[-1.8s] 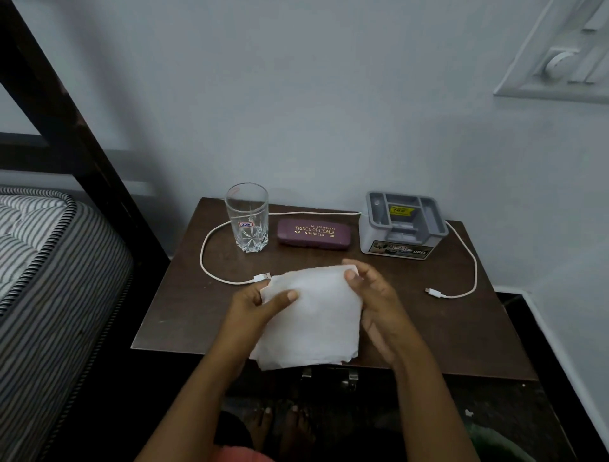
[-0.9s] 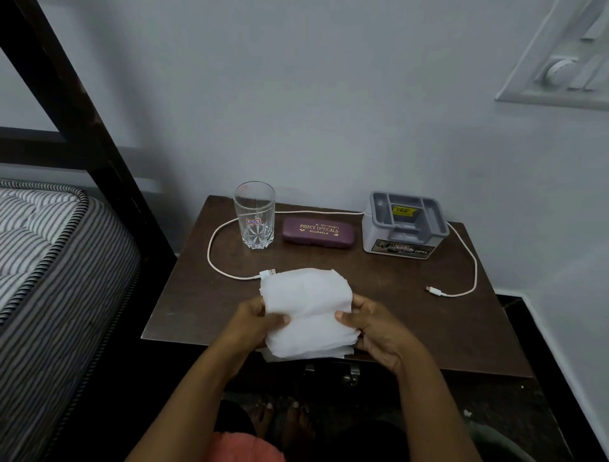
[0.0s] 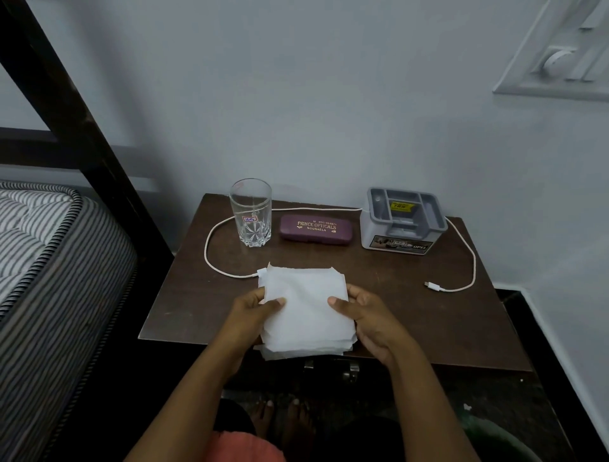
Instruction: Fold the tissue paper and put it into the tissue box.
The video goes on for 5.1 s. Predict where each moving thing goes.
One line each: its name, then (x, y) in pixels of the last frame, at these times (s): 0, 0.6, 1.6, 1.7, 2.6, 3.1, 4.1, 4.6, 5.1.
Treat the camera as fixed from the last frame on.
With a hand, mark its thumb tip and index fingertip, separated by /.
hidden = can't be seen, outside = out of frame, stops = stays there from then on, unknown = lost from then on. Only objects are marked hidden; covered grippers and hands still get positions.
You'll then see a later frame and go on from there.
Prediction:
white tissue paper: (305, 307) (303, 305) (414, 224) (438, 184) (407, 171) (408, 181) (412, 186) stops
white tissue paper: (304, 353) (304, 353) (304, 353) (304, 353) (304, 353) (304, 353) (304, 353) (304, 353) (290, 313)
left hand: (284, 298)/(293, 298) (269, 283)/(287, 279) (397, 225)/(393, 227) (419, 188)/(418, 188) (397, 176)/(388, 179) (396, 188)/(388, 187) (259, 277)/(263, 277) (273, 275)/(269, 277) (281, 286)/(280, 285)
right hand: (328, 299)/(323, 289) (341, 303)/(333, 303) (393, 237)/(400, 203) (412, 225)/(416, 201) (408, 188)/(411, 185) (407, 195)/(414, 193) (303, 327)/(297, 320) (309, 327)/(300, 324) (304, 293)/(302, 262)

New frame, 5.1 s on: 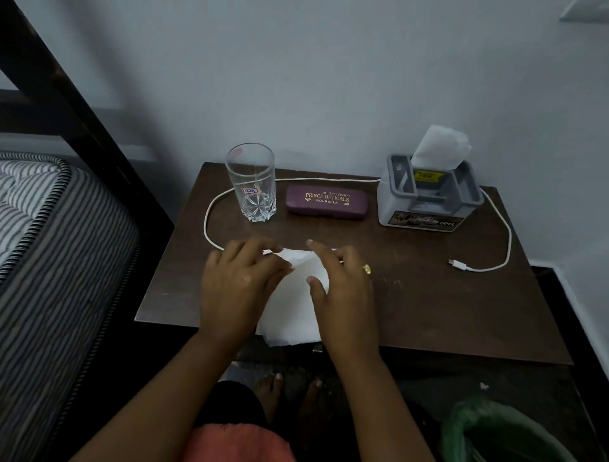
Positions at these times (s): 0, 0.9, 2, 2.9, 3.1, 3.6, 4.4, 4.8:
white tissue paper: (295, 297) (295, 291) (310, 286) (301, 312) (315, 298) (324, 315) (412, 259) (479, 137)
left hand: (285, 268)/(284, 266) (282, 256)/(278, 259) (304, 265)/(304, 272) (281, 311)/(290, 294) (280, 302)/(297, 282) (254, 258)/(287, 264) (420, 243)/(413, 239) (467, 131)/(468, 134)
right hand: (311, 275)/(309, 241) (303, 286)/(306, 265) (334, 257)/(358, 228) (331, 320)/(320, 296) (344, 305)/(341, 288) (367, 298)/(359, 306) (421, 223)/(436, 170) (466, 174)/(476, 155)

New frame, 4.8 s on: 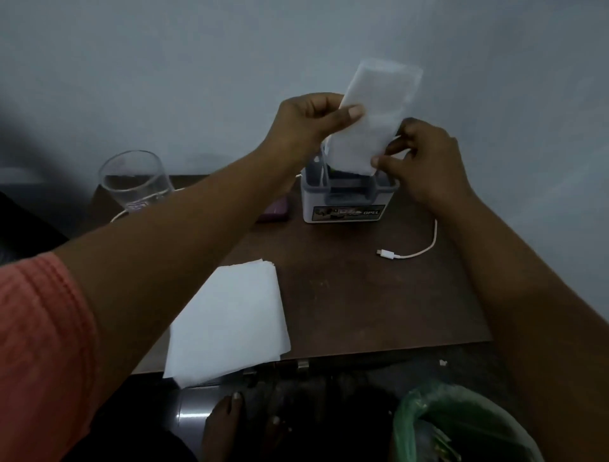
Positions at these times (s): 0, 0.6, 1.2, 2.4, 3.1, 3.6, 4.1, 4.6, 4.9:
white tissue paper: (372, 118) (353, 140) (357, 150) (347, 153) stops
white tissue paper: (231, 322) (231, 322) (231, 322) (226, 317) (257, 315) (255, 323) (250, 298) (278, 263) (371, 143)
left hand: (356, 113)/(359, 116) (340, 139)/(343, 138) (349, 142)/(345, 140) (185, 313)/(193, 319) (202, 299)/(221, 297) (216, 316)/(212, 293) (219, 281)/(196, 250) (249, 254)/(261, 243) (344, 141)/(350, 138)
right hand: (371, 159)/(378, 138) (364, 164)/(371, 146) (357, 164)/(371, 140) (248, 320)/(246, 311) (320, 259)/(258, 275) (272, 319)/(275, 302) (248, 303)/(245, 262) (281, 263)/(294, 240) (367, 189)/(373, 170)

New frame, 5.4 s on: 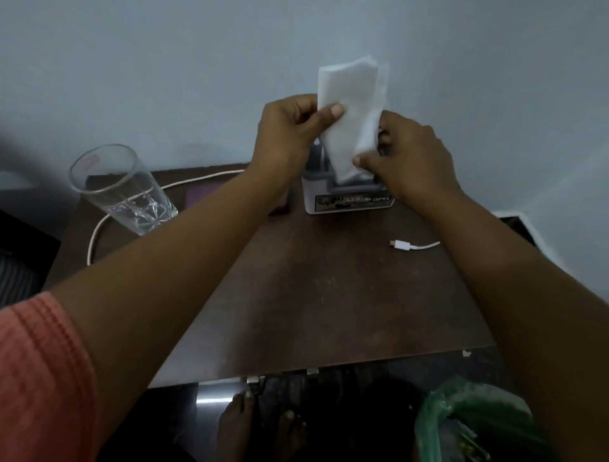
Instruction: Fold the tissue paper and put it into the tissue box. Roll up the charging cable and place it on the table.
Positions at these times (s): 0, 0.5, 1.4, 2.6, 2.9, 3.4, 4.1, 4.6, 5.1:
white tissue paper: (352, 119) (360, 129) (346, 135) (360, 145) stops
white charging cable: (228, 172) (228, 172) (228, 172) (228, 172) (228, 172) (228, 172) (228, 172) (241, 168) (182, 166)
left hand: (339, 108)/(343, 114) (349, 120)/(343, 133) (338, 136)/(332, 129) (347, 144)/(335, 136) (349, 145)/(338, 143) (325, 158)/(317, 144) (55, 317)/(37, 319) (87, 314)/(95, 301) outside
right hand: (353, 157)/(363, 131) (353, 178)/(372, 137) (349, 173)/(364, 120) (359, 157)/(377, 115) (356, 161)/(377, 118) (359, 167)/(384, 111) (209, 290)/(209, 255) (155, 300)/(153, 300) outside

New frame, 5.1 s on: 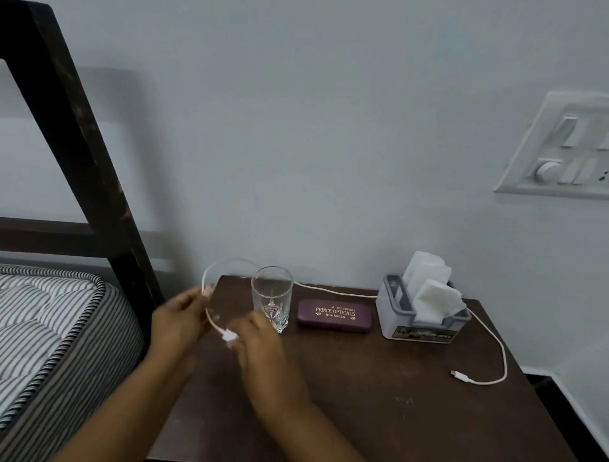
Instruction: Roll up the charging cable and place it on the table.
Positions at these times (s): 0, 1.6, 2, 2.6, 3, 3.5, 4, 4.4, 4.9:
white charging cable: (314, 288) (483, 118) (426, 238) (335, 348) (355, 364) (353, 390) (348, 381) (340, 381) (335, 378)
right hand: (227, 338)/(220, 331) (606, 153)/(569, 186) outside/(570, 295) (399, 431)/(418, 424) (365, 401)/(358, 393) (370, 427)/(370, 407) (360, 425)/(368, 354) (358, 419)/(352, 368) (371, 413)/(369, 408)

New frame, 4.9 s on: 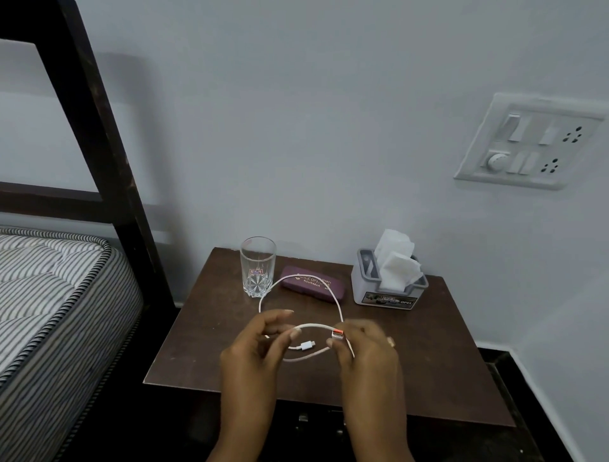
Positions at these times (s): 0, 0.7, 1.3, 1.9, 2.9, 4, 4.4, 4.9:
white charging cable: (306, 324) (309, 327) (314, 328) (333, 326) (311, 344) (284, 402) (307, 355) (335, 324)
left hand: (299, 333)/(296, 317) (281, 329)/(295, 320) (315, 348)/(325, 367) (317, 345)/(338, 325) (221, 315)/(238, 305) (330, 369)/(272, 300) (352, 405)/(279, 303) (293, 338)/(311, 335)
right hand: (329, 341)/(327, 337) (341, 349)/(334, 340) (344, 341)/(330, 303) (333, 334)/(330, 308) (334, 347)/(327, 334) (300, 403)/(279, 362) (314, 354)/(315, 324) (356, 328)/(369, 298)

